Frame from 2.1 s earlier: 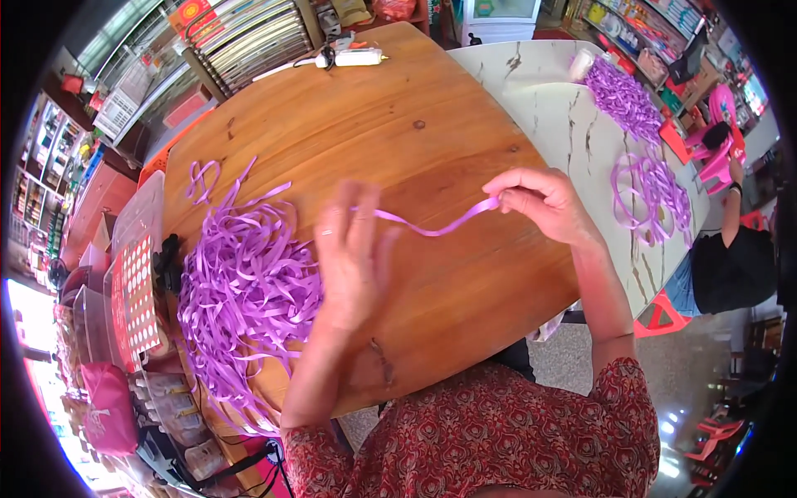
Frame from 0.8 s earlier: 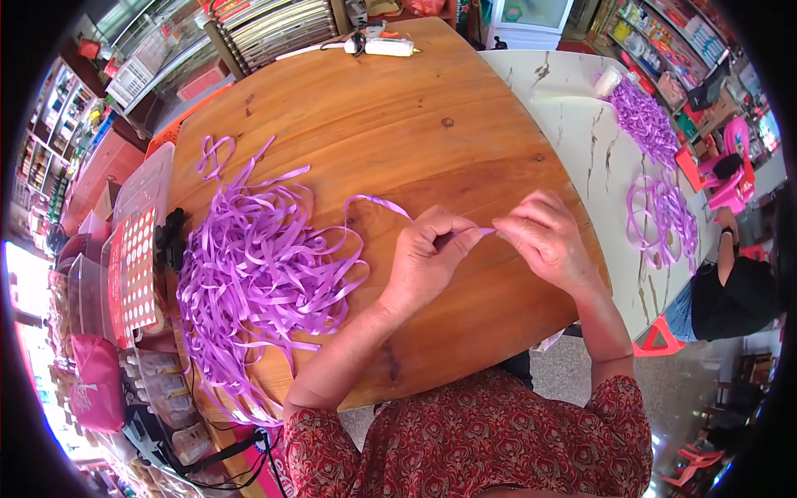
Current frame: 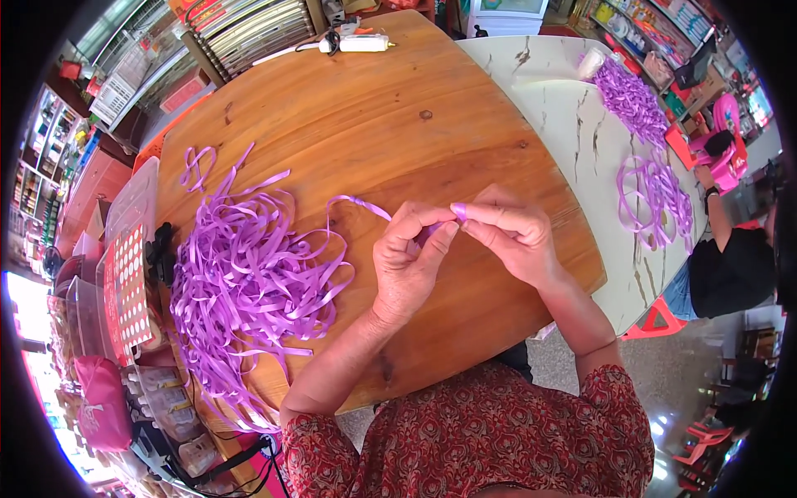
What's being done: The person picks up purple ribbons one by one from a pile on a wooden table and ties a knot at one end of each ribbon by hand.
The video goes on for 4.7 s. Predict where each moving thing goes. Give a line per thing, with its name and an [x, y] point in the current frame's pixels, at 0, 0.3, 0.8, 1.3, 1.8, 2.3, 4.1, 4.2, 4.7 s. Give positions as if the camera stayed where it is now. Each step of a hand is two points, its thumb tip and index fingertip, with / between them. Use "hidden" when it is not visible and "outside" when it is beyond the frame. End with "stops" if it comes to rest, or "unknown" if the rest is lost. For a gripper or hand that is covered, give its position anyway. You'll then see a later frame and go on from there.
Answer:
purple satin ribbon: [430, 228] [429, 232] [456, 227] [452, 238] [439, 224] [454, 225] [460, 222] [459, 222] [428, 243]
left hand: [455, 228]/[456, 216] [454, 229]/[451, 221] [450, 230]/[452, 229] [449, 232]/[451, 225] [444, 224]/[440, 219] [449, 231]/[448, 222] [449, 236]/[447, 223] [449, 235]/[447, 223] [456, 235]/[455, 233]
right hand: [469, 228]/[458, 207] [464, 228]/[456, 212] [465, 236]/[454, 219] [471, 240]/[451, 220] [459, 234]/[464, 213] [464, 217]/[461, 220] [474, 218]/[470, 208] [473, 219]/[468, 205] [473, 238]/[469, 222]

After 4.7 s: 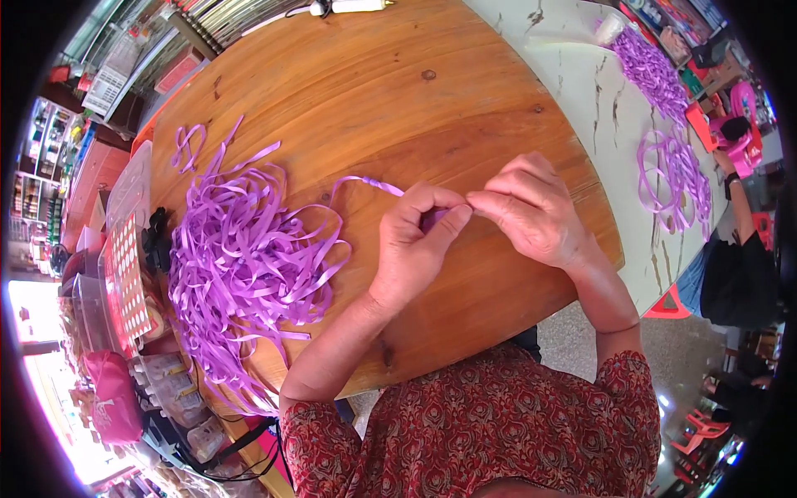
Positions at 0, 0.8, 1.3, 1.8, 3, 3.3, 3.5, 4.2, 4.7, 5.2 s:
purple satin ribbon: [431, 219] [436, 219] [475, 198] [488, 140] [419, 184] [469, 207] [499, 200] [504, 194] [477, 188] [505, 209]
left hand: [464, 211]/[463, 209] [462, 212]/[459, 216] [463, 209]/[469, 187] [405, 187]/[406, 174] [334, 221]/[341, 214] [454, 193]/[465, 164] [481, 198]/[489, 189] [488, 203]/[496, 191] [475, 195]/[476, 195] [488, 215]/[494, 205]
right hand: [483, 215]/[478, 197] [490, 220]/[485, 187] [529, 192]/[529, 183] [600, 102]/[597, 80] [510, 176]/[497, 166] [485, 217]/[477, 190] [515, 198]/[514, 169] [521, 184]/[507, 168] [508, 216]/[500, 187] [513, 209]/[513, 190]

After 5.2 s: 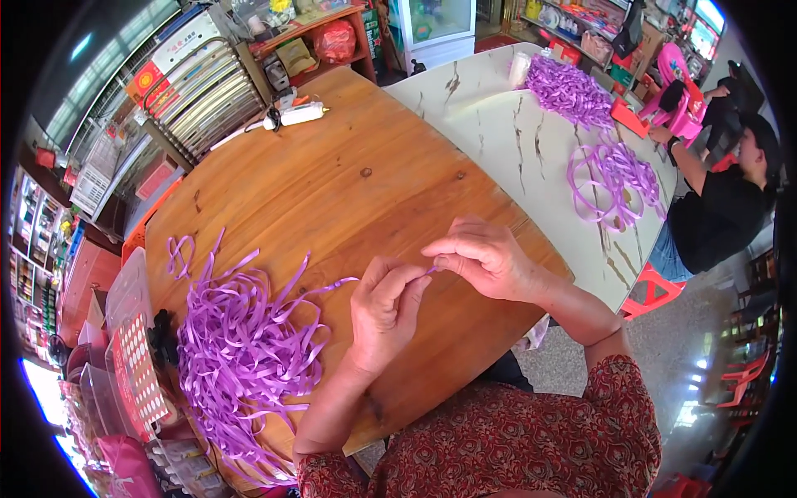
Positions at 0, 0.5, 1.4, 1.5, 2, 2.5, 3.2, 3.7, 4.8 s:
purple satin ribbon: [432, 270] [421, 267] [405, 263] [402, 260] [384, 256] [381, 263] [380, 269] [381, 270] [395, 263]
left hand: [421, 279]/[422, 270] [416, 277]/[418, 273] [395, 267]/[391, 261] [392, 265]/[388, 261] [388, 271]/[385, 261] [381, 271]/[381, 270] [381, 266]/[384, 271] [388, 267]/[388, 270] [388, 269]/[392, 263]
right hand: [439, 268]/[432, 255] [446, 277]/[432, 264] [424, 274]/[402, 263] [422, 269]/[399, 256] [407, 274]/[390, 256] [402, 279]/[392, 262] [406, 279]/[401, 264] [409, 274]/[408, 264] [408, 259]/[402, 263]

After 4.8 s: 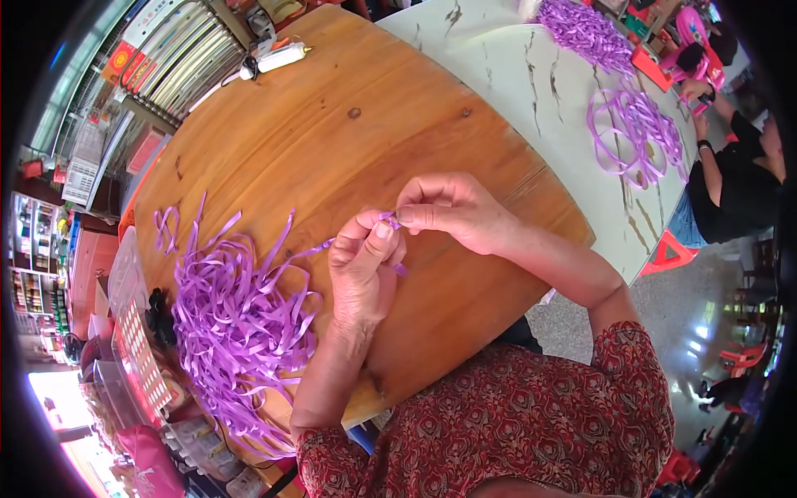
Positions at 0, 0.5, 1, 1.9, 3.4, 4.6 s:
purple satin ribbon: [390, 220] [398, 226] [403, 218] [405, 218] [349, 225] [387, 198]
left hand: [382, 228]/[386, 221] [385, 229]/[386, 220] [402, 232]/[398, 215] [396, 228]/[394, 220] [378, 228]/[383, 227] [366, 226]/[368, 223]
right hand: [406, 216]/[399, 220] [407, 224]/[398, 212] [422, 210]/[422, 208] [416, 236]/[393, 198] [411, 243]/[397, 223] [431, 181]/[433, 170]

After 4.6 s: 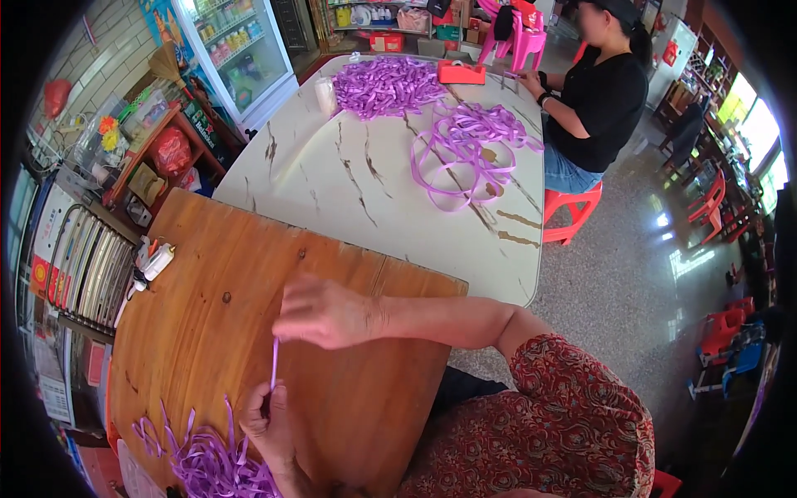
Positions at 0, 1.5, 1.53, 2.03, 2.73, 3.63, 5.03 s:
purple satin ribbon: [274, 365] [289, 419] [290, 416] [291, 407] [288, 347] [317, 374] [288, 419]
left hand: [276, 388]/[277, 386] [276, 418]/[302, 413] [276, 418]/[303, 414] [280, 443]/[270, 443] [222, 478]/[216, 475] [190, 468]/[183, 455] [286, 426]/[284, 417]
right hand: [293, 339]/[289, 331] [306, 420]/[279, 414] [305, 419]/[281, 413] [327, 343]/[320, 345] [440, 139]/[434, 138] [385, 165]/[365, 170] [300, 425]/[271, 419]

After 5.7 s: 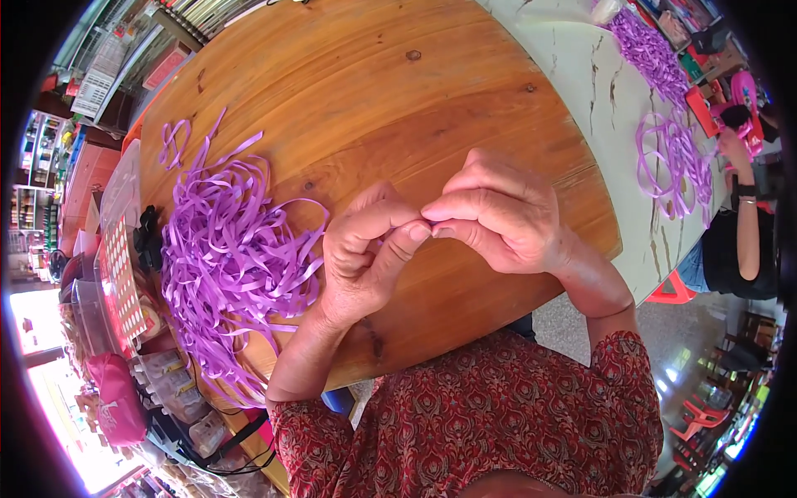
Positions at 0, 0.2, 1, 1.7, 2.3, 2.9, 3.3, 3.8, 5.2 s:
purple satin ribbon: [431, 225] [431, 225] [438, 224] [447, 217] [437, 219] [438, 216] [443, 216] [442, 220] [442, 224]
left hand: [427, 227]/[429, 225] [425, 228]/[428, 228] [425, 212]/[404, 166] [460, 186]/[461, 156] [435, 187]/[430, 175] [406, 183]/[409, 146] [420, 187]/[411, 149] [412, 188]/[407, 161] [421, 180]/[419, 166]
right hand: [434, 236]/[432, 208] [431, 233]/[433, 208] [448, 195]/[429, 141] [465, 141]/[424, 118] [456, 175]/[430, 138] [452, 176]/[435, 139] [455, 173]/[443, 148] [454, 168]/[441, 150] [448, 179]/[441, 161]

